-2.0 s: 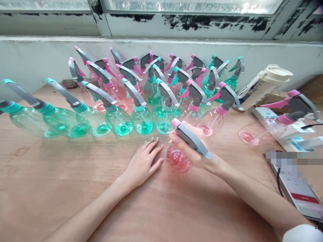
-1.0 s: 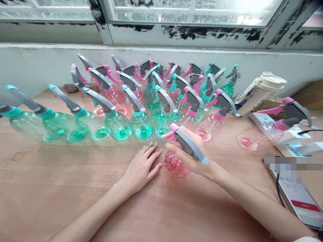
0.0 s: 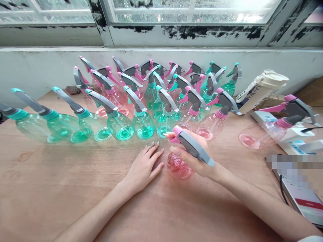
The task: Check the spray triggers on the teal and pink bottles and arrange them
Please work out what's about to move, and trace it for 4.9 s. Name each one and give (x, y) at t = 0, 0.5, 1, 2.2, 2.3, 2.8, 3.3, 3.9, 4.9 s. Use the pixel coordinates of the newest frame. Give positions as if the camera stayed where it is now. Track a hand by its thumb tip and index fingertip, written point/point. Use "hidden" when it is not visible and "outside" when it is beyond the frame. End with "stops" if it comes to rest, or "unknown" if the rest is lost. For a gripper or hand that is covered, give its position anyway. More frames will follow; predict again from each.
pink spray bottle: (183, 158) (184, 153) (187, 156) (186, 155) (186, 155) (185, 154) (185, 155) (186, 156) (220, 158)
right hand: (173, 150)/(170, 142) (174, 144)/(171, 135) (177, 143)/(180, 146) (173, 146)/(179, 147) (173, 146)/(179, 148) (176, 148)/(170, 129) (172, 148)/(172, 140) (173, 150)/(170, 136) (221, 159)/(222, 146)

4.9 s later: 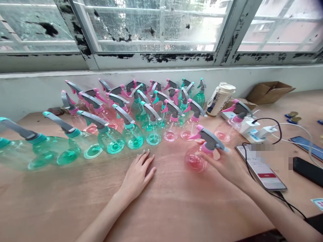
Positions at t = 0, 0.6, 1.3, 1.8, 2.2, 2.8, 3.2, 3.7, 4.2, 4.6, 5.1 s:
pink spray bottle: (200, 153) (214, 133) (211, 126) stops
pink spray bottle: (229, 127) (229, 127) (229, 127) (229, 127) (234, 124) (182, 157) (158, 163) (156, 160) (160, 156) stops
left hand: (154, 168)/(155, 157) (154, 166)/(154, 157) (154, 166)/(154, 156) (152, 165)/(153, 153) (151, 165)/(153, 152) (155, 166)/(155, 157) (140, 160)/(146, 157) (141, 160)/(147, 157) (140, 159)/(146, 157) (141, 159)/(147, 156) (143, 161)/(145, 156)
right hand: (199, 154)/(199, 143) (212, 126)/(217, 127) (219, 124)/(224, 121) (228, 122)/(239, 118) (228, 119)/(236, 118) (179, 164)/(180, 151) (150, 178)/(151, 154) (150, 157)/(135, 144) (155, 152)/(144, 147) (149, 151)/(150, 149) (151, 150)/(144, 141)

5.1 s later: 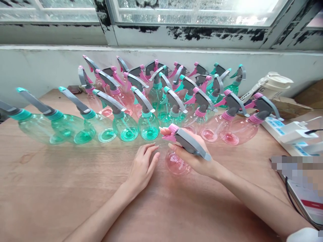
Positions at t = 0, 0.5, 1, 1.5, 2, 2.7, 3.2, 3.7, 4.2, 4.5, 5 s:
left hand: (157, 154)/(159, 149) (158, 156)/(160, 150) (160, 158)/(161, 151) (162, 160)/(162, 152) stops
right hand: (171, 147)/(164, 135) (168, 150)/(167, 136) (172, 147)/(170, 147) (174, 147)/(168, 146) (173, 147)/(168, 142) (172, 150)/(167, 141) (175, 149)/(168, 143) (170, 151)/(170, 145) (173, 151)/(166, 141) (173, 151)/(165, 143) (173, 150)/(170, 146)

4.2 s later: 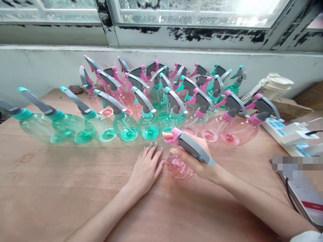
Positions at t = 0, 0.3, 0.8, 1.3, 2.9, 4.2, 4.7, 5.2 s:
pink spray bottle: (183, 159) (183, 159) (183, 160) (183, 162) hidden (278, 132) (274, 130) (273, 135)
left hand: (162, 161)/(162, 153) (162, 161)/(161, 155) (163, 161)/(163, 154) (163, 160)/(162, 154) (161, 158)/(162, 151) (160, 155)/(162, 151) (159, 156)/(161, 152) (142, 165)/(148, 159)

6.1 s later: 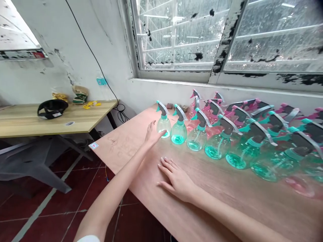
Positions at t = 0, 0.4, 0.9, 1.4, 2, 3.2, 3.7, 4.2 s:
teal spray bottle: (164, 124) (159, 122) (174, 165) outside outside outside outside outside
left hand: (165, 132)/(156, 121) (162, 124)/(158, 119) (177, 173)/(168, 152) outside/(307, 193) (295, 222)/(293, 192) (264, 201)/(268, 184) stops
right hand: (157, 185)/(158, 165) (157, 185)/(157, 165) (213, 203)/(203, 182) outside outside outside outside outside

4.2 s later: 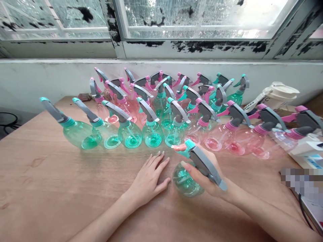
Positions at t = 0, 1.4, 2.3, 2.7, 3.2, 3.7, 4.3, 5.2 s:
teal spray bottle: (190, 175) (190, 181) (190, 187) (190, 187) stops
right hand: (184, 164)/(178, 152) (183, 168)/(178, 154) (182, 174)/(176, 161) (183, 174)/(176, 162) (183, 174)/(178, 159) (183, 172)/(182, 171) (184, 174)/(177, 160) (182, 173)/(181, 170)

